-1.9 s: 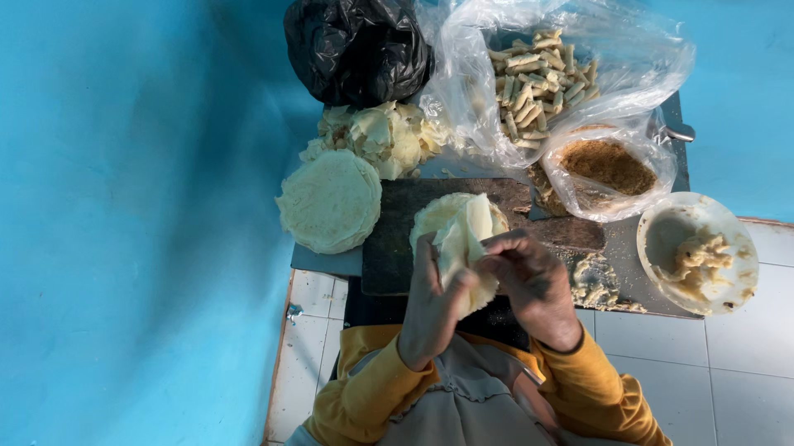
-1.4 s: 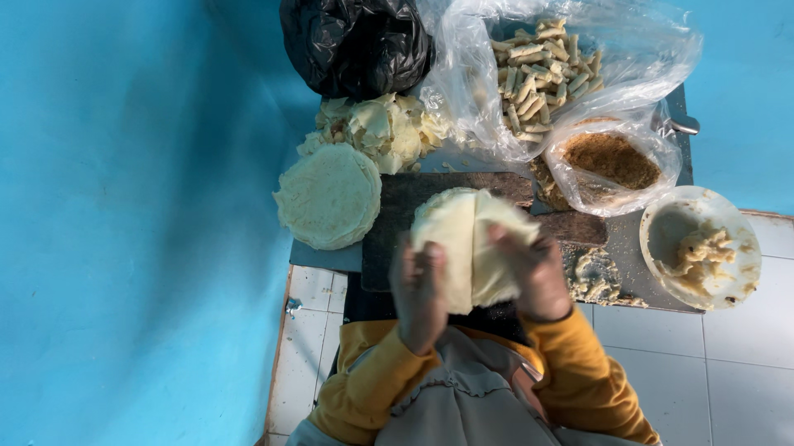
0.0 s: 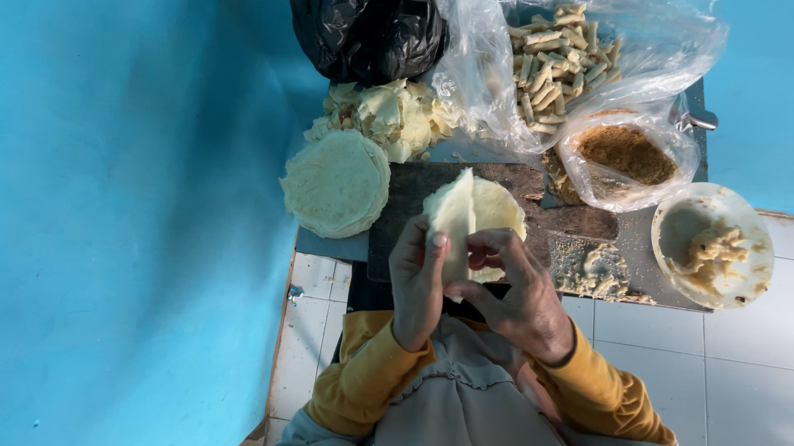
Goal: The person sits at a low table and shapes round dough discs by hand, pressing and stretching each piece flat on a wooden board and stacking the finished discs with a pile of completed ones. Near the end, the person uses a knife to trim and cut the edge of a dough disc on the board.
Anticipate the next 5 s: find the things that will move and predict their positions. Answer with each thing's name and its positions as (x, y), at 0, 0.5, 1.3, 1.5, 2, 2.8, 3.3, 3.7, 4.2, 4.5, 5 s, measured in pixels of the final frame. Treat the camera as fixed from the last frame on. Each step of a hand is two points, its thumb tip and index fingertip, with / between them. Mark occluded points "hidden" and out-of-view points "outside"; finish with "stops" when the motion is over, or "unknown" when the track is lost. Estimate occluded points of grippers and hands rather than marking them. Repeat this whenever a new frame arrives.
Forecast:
thin round dough wrapper: (454, 223) (453, 208) (454, 213) (451, 214) (449, 219) (493, 231) (559, 201) (490, 196) (490, 205) (482, 208) (470, 233)
thin round dough wrapper: hidden hidden hidden hidden hidden (457, 218) (364, 177) stops
left hand: (438, 238)/(447, 224) (458, 247)/(461, 242) (473, 252)/(465, 232) (472, 250)/(470, 234) (480, 257)/(473, 243) (460, 250)/(457, 228) (341, 162)/(318, 144) (492, 242)/(488, 211) (482, 242)/(480, 233) (476, 243)/(475, 235) (482, 242)/(469, 219)
right hand: (455, 284)/(472, 244) (482, 260)/(479, 244) (488, 259)/(482, 246) (494, 253)/(486, 242) (491, 252)/(489, 244) (496, 237)/(487, 222) (565, 202)/(559, 197) (509, 239)/(501, 205) (504, 242)/(503, 229) (504, 242)/(503, 220) (503, 237)/(501, 220)

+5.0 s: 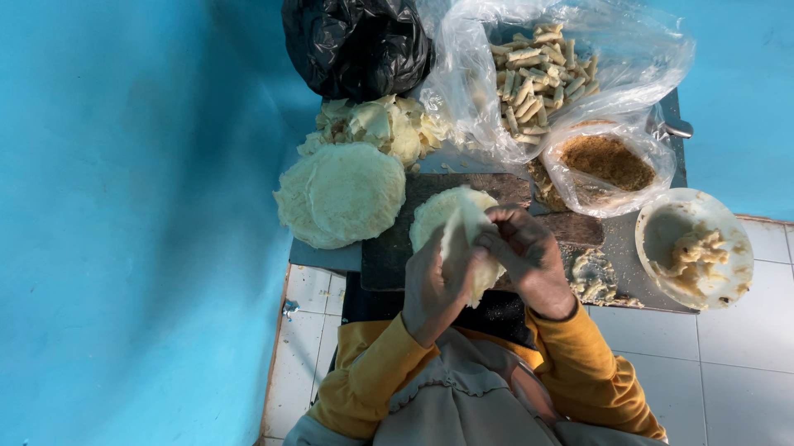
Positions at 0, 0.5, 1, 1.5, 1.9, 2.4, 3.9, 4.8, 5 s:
thin round dough wrapper: (462, 242) (452, 238) (321, 240) (348, 239) (397, 237) (463, 231) (455, 238) stops
thin round dough wrapper: (479, 242) (490, 249) (518, 224) (464, 236) (465, 237) (465, 237) hidden hidden hidden
left hand: (473, 250)/(460, 228) (426, 228)/(442, 226) (279, 250)/(294, 229) (320, 238)/(330, 220) (382, 233)/(399, 225) (440, 233)/(441, 223) (353, 215)/(344, 199) (323, 165)/(316, 169) (337, 171)/(335, 173)
right hand: (494, 245)/(491, 228) (498, 227)/(491, 216) (541, 218)/(527, 210) (491, 232)/(481, 218) (518, 247)/(526, 208) (510, 230)/(506, 218) (465, 279)/(450, 245) (464, 258)/(452, 226) (421, 247)/(428, 208)

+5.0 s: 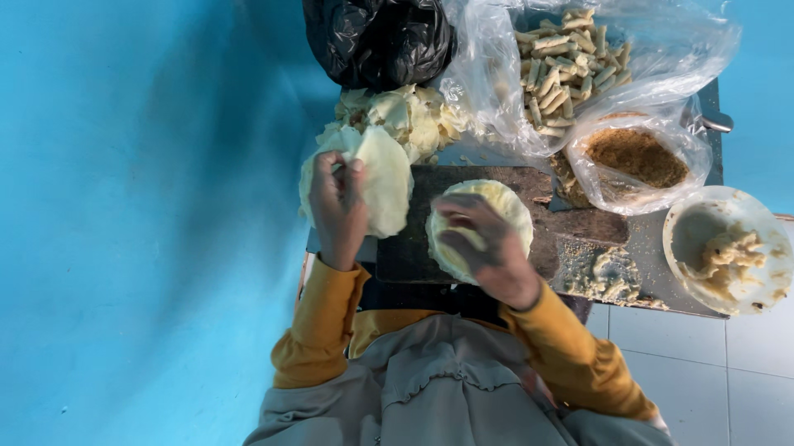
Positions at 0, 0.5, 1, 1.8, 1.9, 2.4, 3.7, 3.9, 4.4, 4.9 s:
thin round dough wrapper: (373, 180) (379, 173) (466, 168) (493, 184) (491, 190) (459, 213) (336, 218) (349, 214) (458, 203) (474, 194)
thin round dough wrapper: hidden hidden hidden hidden hidden (504, 217) (471, 207) stops
left hand: (355, 162)/(353, 164) (377, 175)/(362, 156) (425, 195)/(436, 172) (496, 236)/(503, 203) (493, 239)/(497, 205) (446, 219)/(458, 240) (303, 229)/(321, 213) (313, 227)/(334, 215) (441, 228)/(463, 236) (464, 233)/(481, 244)
right hand: (436, 240)/(445, 201) (412, 185)/(405, 170) (479, 183)/(474, 169) (499, 230)/(506, 211) (503, 224)/(505, 215) (522, 208)/(518, 186) (521, 252)/(526, 215) (478, 269)/(480, 243) (460, 271)/(475, 233) (481, 244)/(486, 231)

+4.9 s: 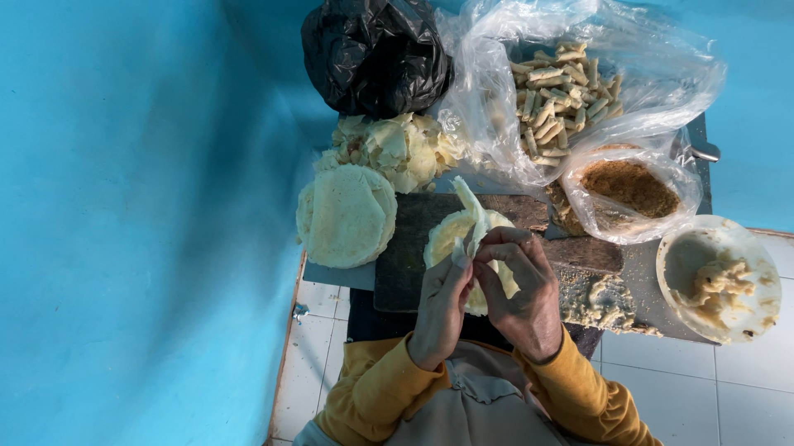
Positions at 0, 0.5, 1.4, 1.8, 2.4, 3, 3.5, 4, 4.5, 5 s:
thin round dough wrapper: (471, 223) (475, 228) (419, 236) (347, 249) (352, 260) (391, 256) (446, 245) (455, 239) (465, 266) (427, 279)
thin round dough wrapper: hidden (486, 243) (521, 244) (520, 270) (475, 260) (479, 249) (479, 249) (479, 249) hidden hidden
thin round dough wrapper: hidden hidden hidden hidden hidden hidden hidden hidden (490, 265) (528, 268)
left hand: (461, 257)/(477, 267) (475, 262)/(484, 229) (370, 235)/(373, 226) (305, 245)/(323, 239) (321, 248)/(335, 237) (382, 248)/(384, 251) (452, 266)/(465, 259) (463, 276)/(470, 269) (438, 266)/(451, 267) (388, 262)/(390, 265)
right hand: (478, 269)/(483, 257) (501, 257)/(497, 259) (582, 227)/(576, 224) (564, 240)/(567, 227) (524, 247)/(524, 238) (512, 263)/(532, 239) (487, 268)/(480, 253) (500, 272)/(501, 265) (513, 257)/(504, 250) (566, 234)/(559, 251)

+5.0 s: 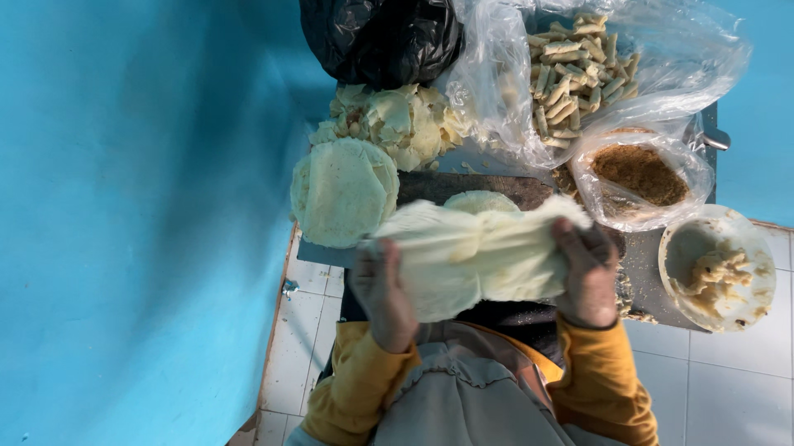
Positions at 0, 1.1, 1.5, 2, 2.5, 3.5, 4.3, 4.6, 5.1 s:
thin round dough wrapper: (424, 260) (430, 262) (502, 276) (537, 225) (491, 237) (483, 261) stops
thin round dough wrapper: (526, 251) (479, 243) (476, 241) (476, 241) hidden hidden hidden hidden hidden
thin round dough wrapper: (344, 191) (344, 191) (344, 191) (344, 191) (344, 191) (344, 191) (344, 191) (353, 188) (401, 199)
left hand: (385, 242)/(387, 246) (461, 290)/(456, 259) (476, 298)/(473, 287) (448, 248)/(461, 240) (437, 274)/(447, 260) (458, 302)/(460, 281) (444, 278)/(443, 263) (341, 182)/(327, 170) (376, 184)/(374, 181)
right hand: (567, 219)/(558, 235) (520, 228)/(517, 229) (491, 306)/(488, 260) (529, 265)/(529, 238) (518, 278)/(503, 257) (483, 208)/(485, 199) (466, 251)/(463, 210) (464, 246)/(461, 203) (423, 216)/(430, 171)

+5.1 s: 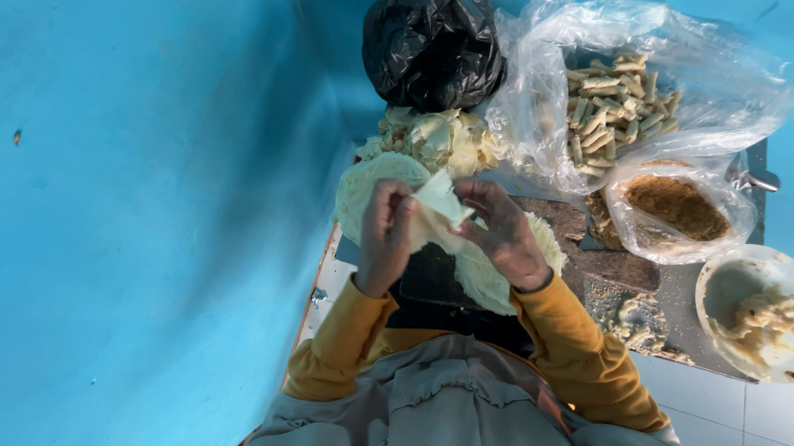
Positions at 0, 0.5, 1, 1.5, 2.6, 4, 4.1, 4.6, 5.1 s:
thin round dough wrapper: (434, 211) (514, 247) (508, 241) (509, 256) (507, 261) stops
thin round dough wrapper: (376, 192) (376, 192) (376, 192) (376, 192) (376, 192) (376, 192) (382, 199) (391, 144) (510, 92)
left hand: (412, 198)/(410, 195) (491, 251)/(495, 243) (478, 266)/(487, 263) outside (488, 321)/(493, 298) (348, 211)/(351, 204) (343, 218)/(341, 207) (384, 217)/(358, 193) (382, 204)/(380, 187)
right hand: (454, 232)/(464, 190) (550, 239)/(542, 235) (542, 272)/(540, 263) (554, 289)/(540, 276) (564, 296)/(543, 282) (420, 226)/(413, 205) (417, 212)/(416, 199) (423, 111)/(417, 116) (569, 47)/(567, 73)

